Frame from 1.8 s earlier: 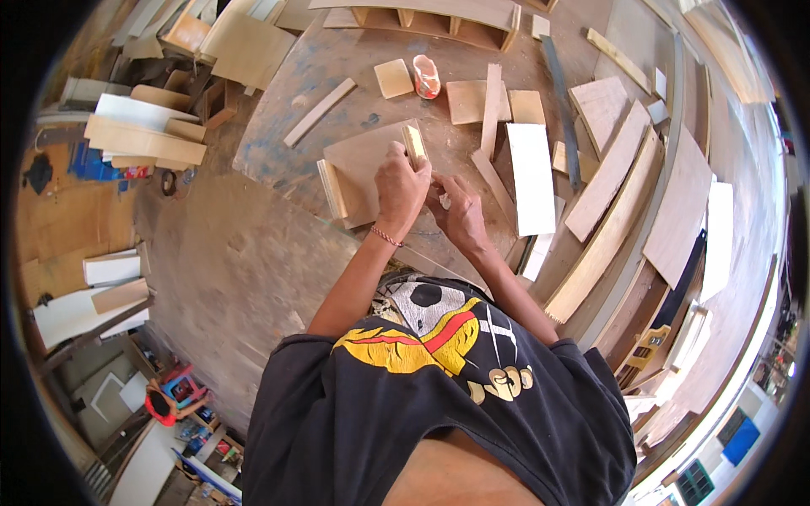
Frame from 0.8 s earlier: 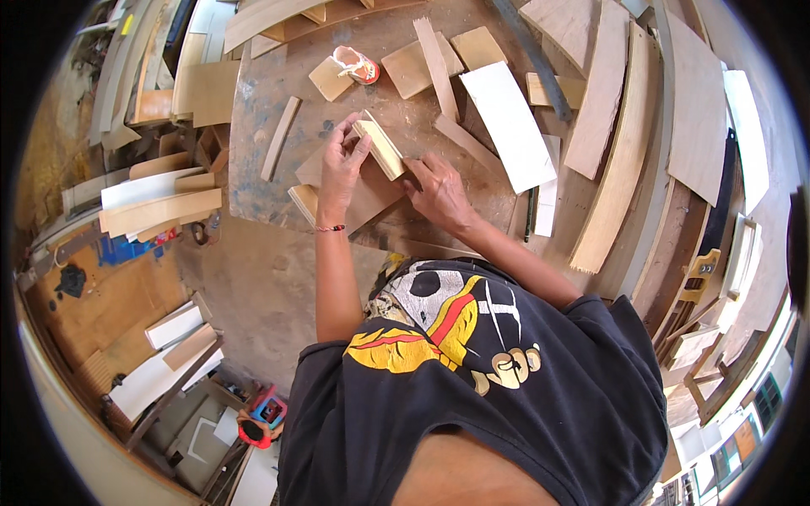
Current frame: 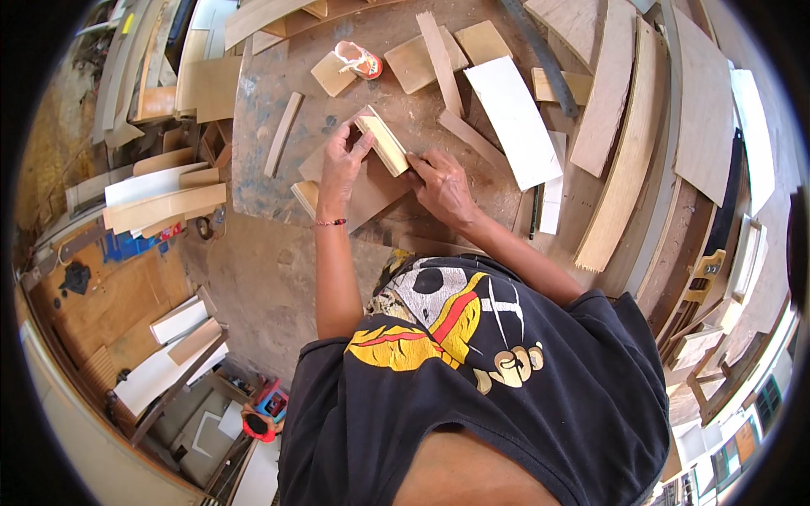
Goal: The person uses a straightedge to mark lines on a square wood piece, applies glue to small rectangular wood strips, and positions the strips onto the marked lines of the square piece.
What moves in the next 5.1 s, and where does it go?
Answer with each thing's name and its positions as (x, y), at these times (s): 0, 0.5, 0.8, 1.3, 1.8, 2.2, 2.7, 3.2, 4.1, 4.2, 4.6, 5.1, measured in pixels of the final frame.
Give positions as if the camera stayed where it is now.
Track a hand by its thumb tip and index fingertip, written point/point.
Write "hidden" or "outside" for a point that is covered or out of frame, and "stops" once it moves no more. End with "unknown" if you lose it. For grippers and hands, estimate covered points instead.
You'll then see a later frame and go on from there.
right hand: (410, 177)/(409, 158) (411, 176)/(410, 157) (411, 175)/(410, 156) (411, 176)/(410, 156) (415, 174)/(410, 156) (416, 174)/(409, 156) (417, 151)/(402, 137) (403, 153)/(395, 145) (403, 149)/(388, 138) (406, 148)/(391, 137) (413, 187)/(415, 162) (413, 177)/(409, 156)

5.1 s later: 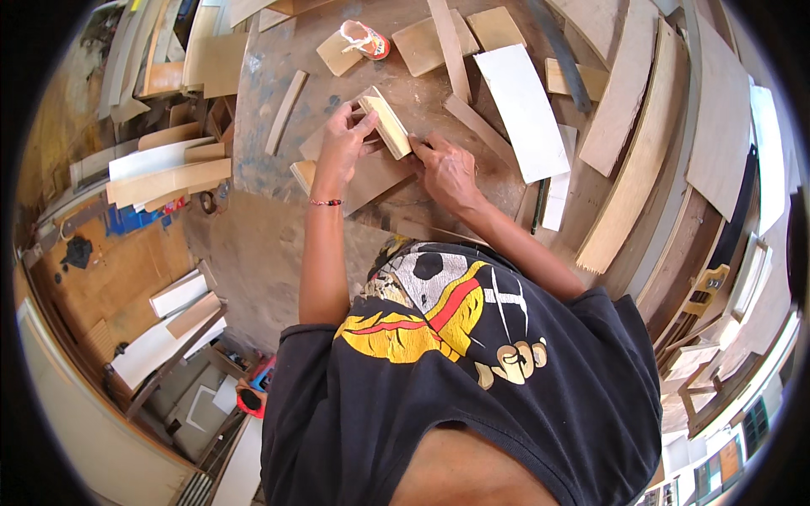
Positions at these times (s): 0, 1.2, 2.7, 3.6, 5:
small rectangular plywood strip: (386, 123) (357, 137) stops
small rectangular plywood strip: (302, 176) hidden hidden (301, 202) (321, 197)
thin glue applicator stick: (356, 43) (356, 43) (378, 4) (309, 193) (299, 182)
left hand: (374, 110)/(374, 102) (311, 137)/(312, 122) (360, 55)/(326, 34) (284, 202)/(303, 188) (313, 198)/(334, 181)
right hand: (416, 161)/(413, 139) (390, 74)/(399, 34) outside (351, 177)/(348, 168) (338, 176)/(331, 167)

